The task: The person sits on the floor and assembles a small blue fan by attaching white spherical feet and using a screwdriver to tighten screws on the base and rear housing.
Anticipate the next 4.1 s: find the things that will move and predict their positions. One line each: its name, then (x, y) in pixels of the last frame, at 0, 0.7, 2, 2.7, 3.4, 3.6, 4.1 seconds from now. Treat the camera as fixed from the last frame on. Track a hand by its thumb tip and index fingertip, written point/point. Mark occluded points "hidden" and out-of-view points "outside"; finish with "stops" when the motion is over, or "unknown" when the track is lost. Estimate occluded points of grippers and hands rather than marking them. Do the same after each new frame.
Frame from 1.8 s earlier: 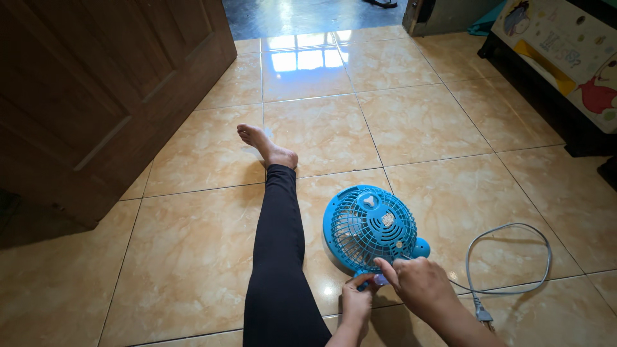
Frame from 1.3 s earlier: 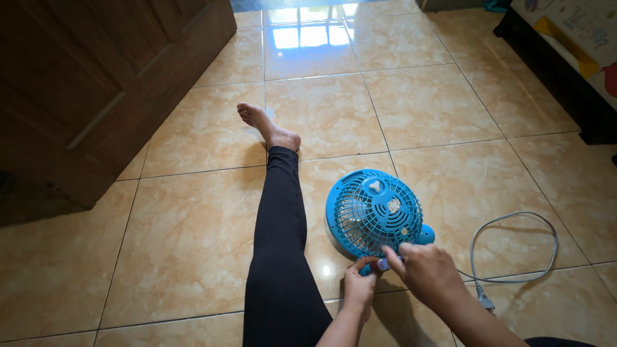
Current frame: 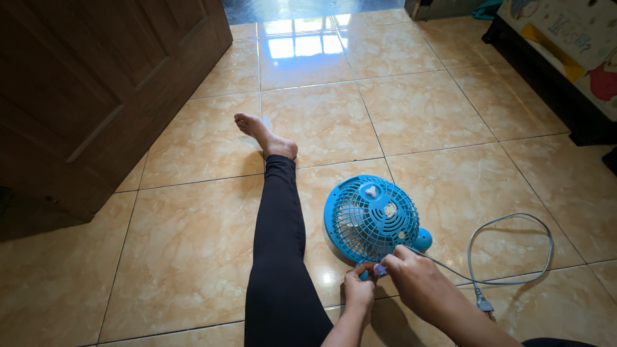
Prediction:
right hand: (391, 275)/(386, 270) (394, 287)/(379, 273) (376, 269)/(394, 266) (378, 272)/(384, 264) (383, 277)/(384, 271) (379, 259)/(391, 260) (378, 268)/(387, 263)

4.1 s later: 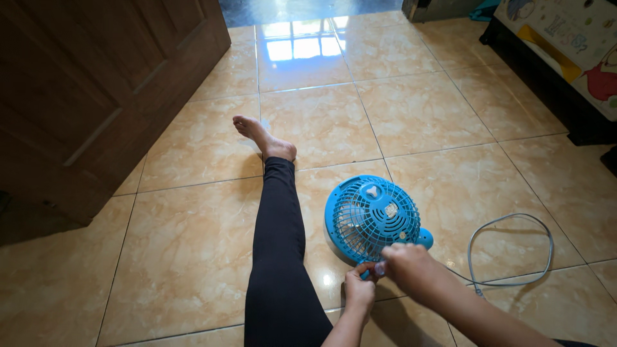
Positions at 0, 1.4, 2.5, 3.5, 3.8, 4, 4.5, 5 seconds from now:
screwdriver with clear handle and red shaft: (380, 269) (380, 268) (546, 235) (516, 249) (471, 259) (459, 256) (439, 244) (419, 242)
left hand: (379, 272)/(382, 267) (379, 276)/(384, 266) (357, 265)/(338, 254) (406, 273)/(419, 278) (407, 265)/(418, 270) (406, 264)/(411, 266) (407, 263)/(403, 262) (413, 255)/(403, 247)
right hand: (379, 267)/(387, 262) (380, 261)/(397, 263) (559, 256)/(552, 253) (532, 257)/(534, 252) (478, 261)/(488, 258) (465, 258)/(475, 255) (433, 244)/(446, 238) (427, 243)/(428, 239)

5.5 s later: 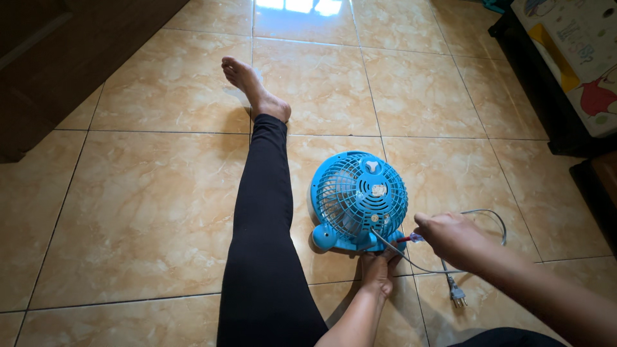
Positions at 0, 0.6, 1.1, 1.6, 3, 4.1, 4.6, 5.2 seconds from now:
screwdriver with clear handle and red shaft: (413, 237) (410, 235) (411, 240) (412, 239) (416, 235) (386, 237) (403, 247) (444, 259)
left hand: (395, 244)/(389, 237) (391, 243)/(391, 238) (389, 241)/(393, 237) (393, 242)/(395, 237) (389, 238)/(391, 234) (385, 250)/(385, 245) (392, 253)/(392, 247) (403, 242)/(405, 233)
right hand: (425, 236)/(424, 231) (410, 244)/(424, 225) (424, 258)/(407, 230) (422, 252)/(404, 228) (432, 239)/(416, 228) (382, 248)/(396, 234) (391, 257)/(392, 257) (423, 251)/(418, 247)

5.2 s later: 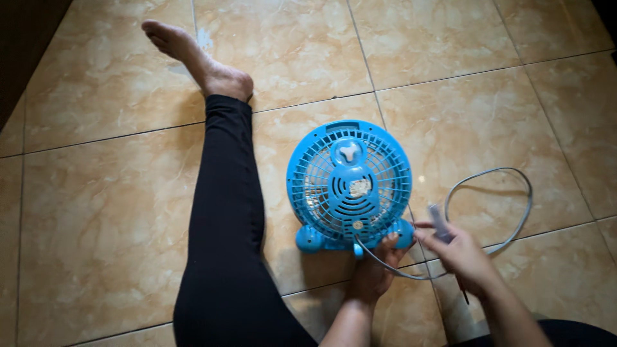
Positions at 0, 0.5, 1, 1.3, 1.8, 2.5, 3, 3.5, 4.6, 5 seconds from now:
small blue fan: (349, 184) (365, 182) (362, 182) (359, 186) (359, 185) (359, 185) (357, 180) (361, 184) stops
screwdriver with clear handle and red shaft: (447, 243) (436, 247) (440, 249) (436, 250) (435, 251) (431, 241) (432, 237) (440, 232) (481, 226) (462, 237)
left hand: (393, 235)/(397, 220) (400, 238)/(398, 224) (398, 242)/(397, 226) (395, 242)/(397, 225) (397, 240)/(401, 231) (399, 228)/(394, 213) (395, 212)/(411, 212) (396, 217)/(407, 210) (390, 222)/(406, 220) (394, 229)/(406, 225)
right hand: (421, 236)/(418, 229) (415, 241)/(411, 226) (416, 243)/(413, 228) (416, 242)/(408, 232) (420, 235)/(412, 240) (422, 224)/(415, 232) (427, 206)/(410, 217) (421, 214)/(414, 235) (489, 199)/(470, 204) (469, 238)/(466, 223)

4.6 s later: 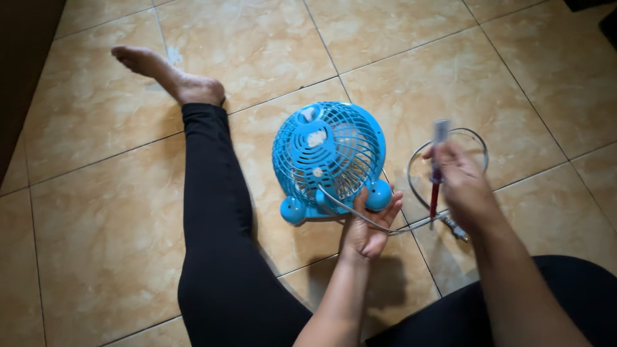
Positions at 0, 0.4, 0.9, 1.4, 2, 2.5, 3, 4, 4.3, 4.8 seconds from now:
screwdriver with clear handle and red shaft: (437, 173) (415, 183) (400, 192) (411, 196) (413, 212) (396, 202) (385, 194) (381, 183) (387, 177) (379, 180)
left hand: (362, 187)/(380, 185) (369, 194)/(380, 190) (372, 196)/(377, 190) (373, 192)/(376, 186) (371, 193)/(370, 184) (371, 191)/(374, 185) (371, 191)/(375, 187) (368, 187)/(376, 185) stops
right hand: (438, 147)/(426, 156) (420, 182)/(416, 170) (408, 193)/(405, 183) (422, 202)/(417, 188) (415, 210)/(417, 203) (399, 199)/(400, 191) (384, 195)/(395, 181) (407, 190)/(380, 171) (380, 187)/(404, 177) (391, 193)/(379, 182)

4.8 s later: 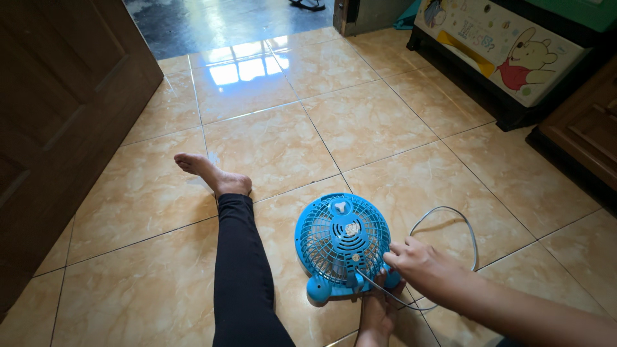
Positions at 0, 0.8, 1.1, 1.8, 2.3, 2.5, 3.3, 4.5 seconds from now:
screwdriver with clear handle and red shaft: (393, 263) (399, 268) (394, 263) (396, 264) (394, 261) (404, 256) (401, 262) (394, 267)
right hand: (406, 276)/(394, 265) (397, 277)/(403, 256) (410, 274)/(394, 265) (400, 281)/(394, 255) (409, 272)/(390, 260) (403, 267)/(418, 254) (423, 262)/(405, 262) (406, 266)/(402, 261)

